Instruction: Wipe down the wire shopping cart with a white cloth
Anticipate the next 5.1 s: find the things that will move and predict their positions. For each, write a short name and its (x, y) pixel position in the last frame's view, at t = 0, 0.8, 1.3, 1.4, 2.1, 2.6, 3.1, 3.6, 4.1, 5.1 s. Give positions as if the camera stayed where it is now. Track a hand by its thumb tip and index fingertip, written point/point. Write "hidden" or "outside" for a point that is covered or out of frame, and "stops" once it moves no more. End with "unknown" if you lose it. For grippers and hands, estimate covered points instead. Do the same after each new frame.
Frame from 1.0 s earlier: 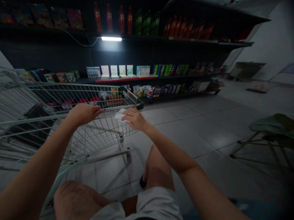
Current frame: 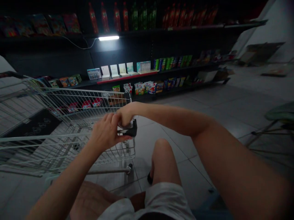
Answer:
wire shopping cart: (67, 122) (66, 127) (71, 122) (70, 121) (77, 119) (74, 120) (72, 122) (75, 122) (78, 118) (81, 114)
white cloth: (125, 126) (128, 114) (125, 119) (128, 111) (126, 118) (127, 120) (122, 105) (122, 108) (122, 124) (123, 123)
left hand: (130, 136)/(116, 121) (127, 134)/(118, 124) (129, 137)/(122, 127) (128, 138)/(122, 127) (127, 139)/(121, 126) (125, 143)/(121, 128) (129, 141)/(117, 134) (116, 151)/(106, 149) (113, 130)/(107, 132) (105, 126)/(99, 130)
right hand: (126, 125)/(123, 128) (133, 119)/(128, 108) (131, 123)/(127, 113) (129, 121)/(124, 112) (128, 117)/(118, 118) (130, 121)/(119, 121) (121, 102)/(118, 103) (121, 105)/(119, 106) (121, 127)/(120, 121) (121, 125)/(119, 123)

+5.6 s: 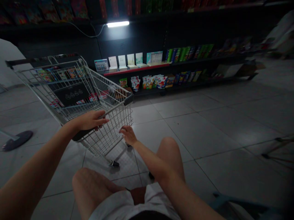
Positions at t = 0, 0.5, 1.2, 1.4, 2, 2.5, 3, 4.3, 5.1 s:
wire shopping cart: (86, 105) (86, 106) (86, 106) (86, 106) (82, 107) (81, 107) (80, 107) (75, 110) (72, 112)
white cloth: (123, 133) (116, 137) (133, 125) (119, 140) (130, 113) (117, 96) (126, 100) (123, 131) (121, 144)
left hand: (109, 120)/(104, 121) (110, 122)/(105, 121) (111, 123)/(105, 122) (112, 124)/(105, 121) (105, 130)/(98, 123) (106, 123)/(99, 125) (104, 125)/(97, 128) (119, 117)/(113, 122) (115, 119)/(109, 124)
right hand: (124, 133)/(120, 131) (117, 138)/(117, 132) (132, 127)/(132, 122) (117, 142)/(119, 138) (132, 118)/(131, 113) (119, 99)/(114, 97) (130, 103)/(128, 98) (124, 129)/(121, 129) (124, 138)/(121, 135)

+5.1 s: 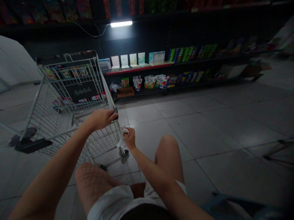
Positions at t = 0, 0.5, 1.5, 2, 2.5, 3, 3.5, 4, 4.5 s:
wire shopping cart: (78, 107) (78, 108) (70, 109) (66, 111) (74, 107) (80, 106) (93, 100) (109, 99) (116, 98)
white cloth: (123, 140) (120, 149) (115, 112) (93, 123) (103, 97) (102, 100) (105, 114) (108, 143) (114, 128)
left hand: (117, 114)/(112, 120) (116, 116)/(111, 121) (102, 123)/(88, 126) (97, 125)/(84, 114) (107, 122)/(98, 125) (98, 128)/(87, 133) (99, 114)/(95, 123) (103, 116)/(97, 122) (103, 116)/(97, 122)
right hand: (125, 135)/(123, 132) (124, 140)/(123, 138) (94, 113)/(99, 112) (100, 120)/(92, 122) (103, 94)/(101, 95) (103, 96)/(101, 99) (107, 121)/(104, 115) (110, 142)/(108, 138) (114, 130)/(115, 125)

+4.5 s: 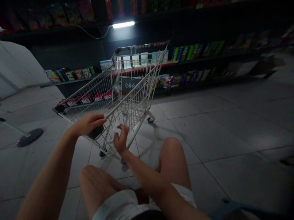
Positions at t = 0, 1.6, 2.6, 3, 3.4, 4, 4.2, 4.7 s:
wire shopping cart: (119, 101) (122, 102) (124, 101) (126, 103) (125, 103) (115, 104) stops
white cloth: (118, 130) (110, 110) (121, 96) (116, 119) (101, 137) (95, 147) (94, 145) (92, 113)
left hand: (107, 120)/(101, 126) (94, 114)/(92, 124) (109, 124)/(101, 131) (111, 121)/(109, 124) (104, 119)/(99, 123) (94, 119)/(89, 125) (92, 116)/(90, 124) (85, 119)/(88, 123)
right hand: (118, 132)/(118, 127) (111, 112)/(113, 109) (124, 97)/(124, 97) (115, 126)/(116, 121) (104, 145)/(101, 142) (99, 149)/(96, 149) (99, 146)/(95, 148) (100, 115)/(94, 110)

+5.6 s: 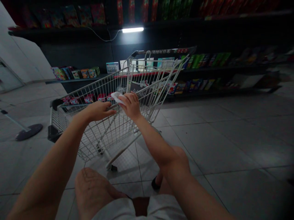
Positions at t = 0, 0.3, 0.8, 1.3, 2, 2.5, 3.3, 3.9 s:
wire shopping cart: (120, 107) (120, 105) (119, 107) (117, 107) (109, 109) (107, 109) (104, 110) (100, 111)
white cloth: (117, 97) (116, 100) (115, 139) (120, 130) (113, 113) (130, 106) (128, 123) (136, 89)
left hand: (116, 113)/(111, 113) (116, 108)/(114, 112) (107, 110)/(102, 116) (103, 111)/(99, 117) (99, 114)/(92, 118) unknown
right hand: (116, 104)/(115, 99) (120, 104)/(117, 99) (118, 138)/(116, 140) (120, 129)/(117, 130) (114, 114)/(111, 112) (131, 110)/(126, 107) (129, 125)/(125, 122) (138, 96)/(133, 92)

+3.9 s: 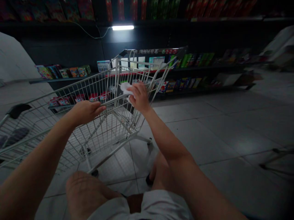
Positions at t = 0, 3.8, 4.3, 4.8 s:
wire shopping cart: (90, 113) (67, 123) (69, 122) (62, 120)
white cloth: (126, 89) (130, 124) (123, 129) (116, 97)
left hand: (104, 108)/(98, 112) (117, 111)/(107, 109) (110, 114)/(100, 113) (103, 94)/(106, 102)
right hand: (128, 96)/(123, 92) (135, 118)/(134, 119) (133, 120)/(132, 118) (114, 110)/(106, 109)

